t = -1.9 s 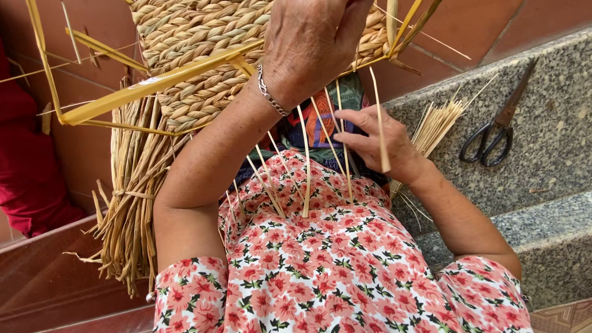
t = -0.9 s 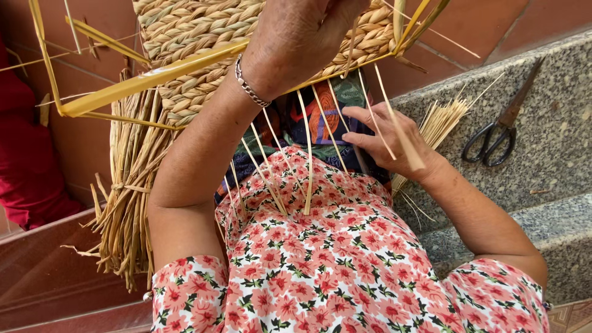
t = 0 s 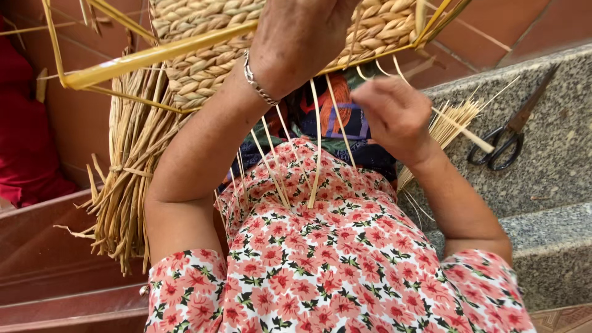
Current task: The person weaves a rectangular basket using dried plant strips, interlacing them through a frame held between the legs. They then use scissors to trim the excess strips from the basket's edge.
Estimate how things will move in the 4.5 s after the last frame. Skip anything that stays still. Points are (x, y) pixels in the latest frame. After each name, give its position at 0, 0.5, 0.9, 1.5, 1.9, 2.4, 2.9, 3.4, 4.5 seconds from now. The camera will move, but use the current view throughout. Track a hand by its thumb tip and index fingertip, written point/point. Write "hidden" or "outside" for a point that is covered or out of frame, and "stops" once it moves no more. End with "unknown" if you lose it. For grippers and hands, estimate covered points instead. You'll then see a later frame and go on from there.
woven rectangular basket with yellow frame: (278, 28) (280, 34) (274, 22) (270, 12) (269, 15) (267, 19) (269, 26) (268, 8) (249, 35)
right hand: (355, 98)/(353, 93) (336, 102)/(337, 99) (330, 53)/(333, 52) (327, 129)/(324, 127) (347, 88)/(340, 90) (306, 151)/(306, 133) (350, 116)/(353, 98) (347, 119)/(342, 125) (395, 123)/(350, 100)

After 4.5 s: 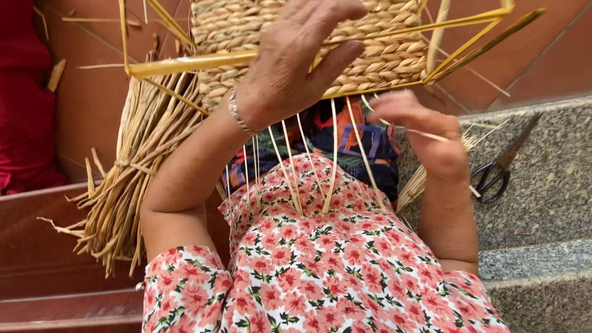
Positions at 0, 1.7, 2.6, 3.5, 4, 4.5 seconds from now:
woven rectangular basket with yellow frame: (307, 44) (334, 36) (319, 26) (321, 20) (313, 34) (316, 36)
right hand: (424, 137)/(383, 114) (330, 126)/(318, 120) (318, 98)/(325, 96) (332, 97)/(333, 103) (347, 103)/(358, 82) (291, 127)/(284, 121)

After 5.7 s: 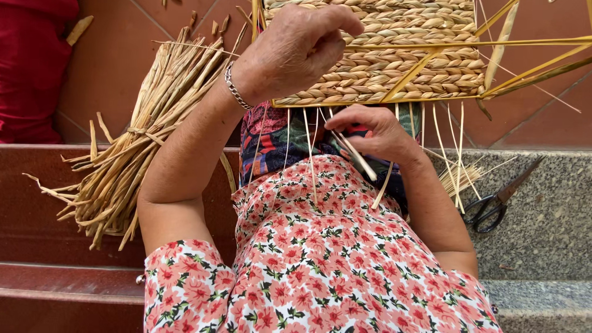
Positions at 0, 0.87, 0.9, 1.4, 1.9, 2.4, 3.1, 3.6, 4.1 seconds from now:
woven rectangular basket with yellow frame: (372, 48) (376, 48) (377, 47) (384, 39) (388, 34) (389, 32) (376, 39) (373, 46) (379, 41)
left hand: (339, 39)/(352, 28) (333, 45)/(327, 39) (334, 45)/(326, 39) (337, 58)/(329, 57) (332, 61)/(326, 61) (335, 74)/(351, 45) (339, 52)/(319, 57) (328, 67)/(339, 44) (323, 61)/(340, 35)
right hand: (340, 143)/(331, 124) (325, 134)/(313, 126) (328, 135)/(314, 127) (313, 130)/(313, 123) (325, 148)/(324, 147) (328, 96)/(325, 103) (325, 101)/(332, 85) (313, 104)/(312, 100) (306, 129)/(309, 127)

